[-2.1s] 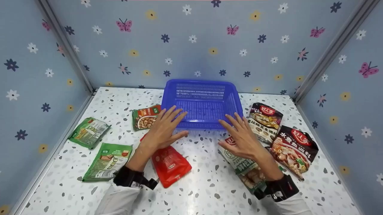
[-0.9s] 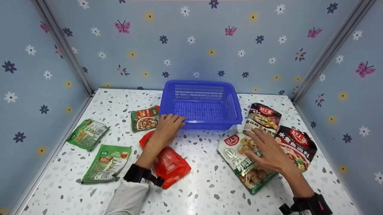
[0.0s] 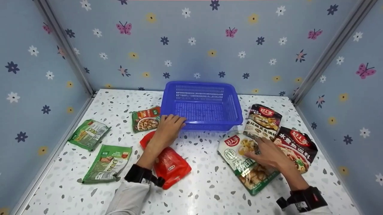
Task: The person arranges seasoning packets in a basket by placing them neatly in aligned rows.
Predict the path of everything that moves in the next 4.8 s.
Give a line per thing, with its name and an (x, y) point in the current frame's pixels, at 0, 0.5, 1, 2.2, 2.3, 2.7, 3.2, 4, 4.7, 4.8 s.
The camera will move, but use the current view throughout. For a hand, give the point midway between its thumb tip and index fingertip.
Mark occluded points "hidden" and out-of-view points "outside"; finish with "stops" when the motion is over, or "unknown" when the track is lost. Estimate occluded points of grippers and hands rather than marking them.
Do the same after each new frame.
white and green mushroom soup packet: (247, 164) (247, 164) (246, 166) (242, 167) (241, 165) (240, 157) (238, 131) (256, 90) (238, 88) (236, 90)
right hand: (245, 142) (242, 145) (238, 149) (237, 147) (236, 146) (239, 139) (245, 120) (264, 86) (242, 81) (241, 83)

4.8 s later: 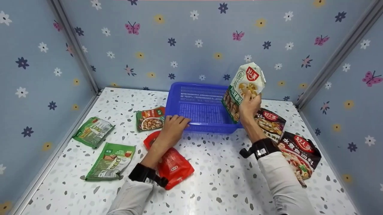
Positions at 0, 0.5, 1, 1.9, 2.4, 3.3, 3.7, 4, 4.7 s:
white and green mushroom soup packet: (242, 93) (237, 98) (231, 100) (233, 100) (236, 100) stops
right hand: (246, 86) (239, 92) (234, 99) (234, 97) (234, 98) (236, 96) (237, 93) (239, 92) (242, 93)

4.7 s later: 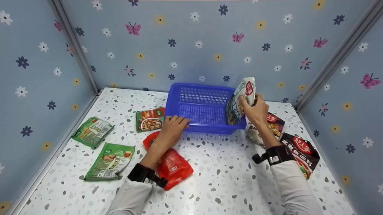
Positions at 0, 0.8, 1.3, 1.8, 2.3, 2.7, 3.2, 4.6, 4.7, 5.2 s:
right hand: (241, 94) (259, 113) (273, 115) (274, 114) (278, 116) (276, 121) (272, 124) (273, 116) stops

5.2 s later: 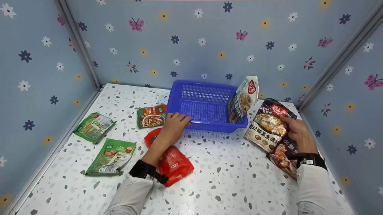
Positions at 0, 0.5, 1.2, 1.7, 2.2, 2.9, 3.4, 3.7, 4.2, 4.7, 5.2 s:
black and cream pickled fish seasoning packet: (269, 125) (269, 123) (265, 123) (266, 128) (265, 129) (265, 129) (265, 130) (265, 132) (258, 132) (249, 111) (243, 89)
right hand: (275, 115) (275, 109) (271, 113) (271, 123) (269, 125) (272, 134) (268, 130) (268, 131) (260, 126) (253, 103) (247, 82)

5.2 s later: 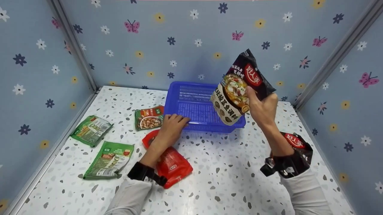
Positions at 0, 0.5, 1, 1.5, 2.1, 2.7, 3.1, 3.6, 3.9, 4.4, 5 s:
black and cream pickled fish seasoning packet: (239, 89) (233, 86) (232, 88) (228, 94) stops
right hand: (244, 82) (237, 75) (235, 78) (229, 87) (227, 92) (226, 95) (225, 94) (221, 96) (220, 95) (223, 93) (225, 97)

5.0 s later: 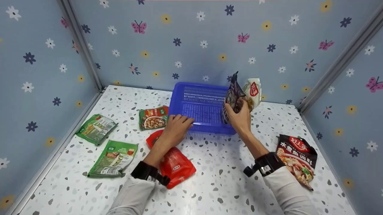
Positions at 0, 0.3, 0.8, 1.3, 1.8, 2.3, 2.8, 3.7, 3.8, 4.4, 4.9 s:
right hand: (229, 98) (231, 106) (242, 122) (260, 136) (280, 144) (290, 143) (295, 139) (300, 139) (302, 140) (303, 145) (300, 148)

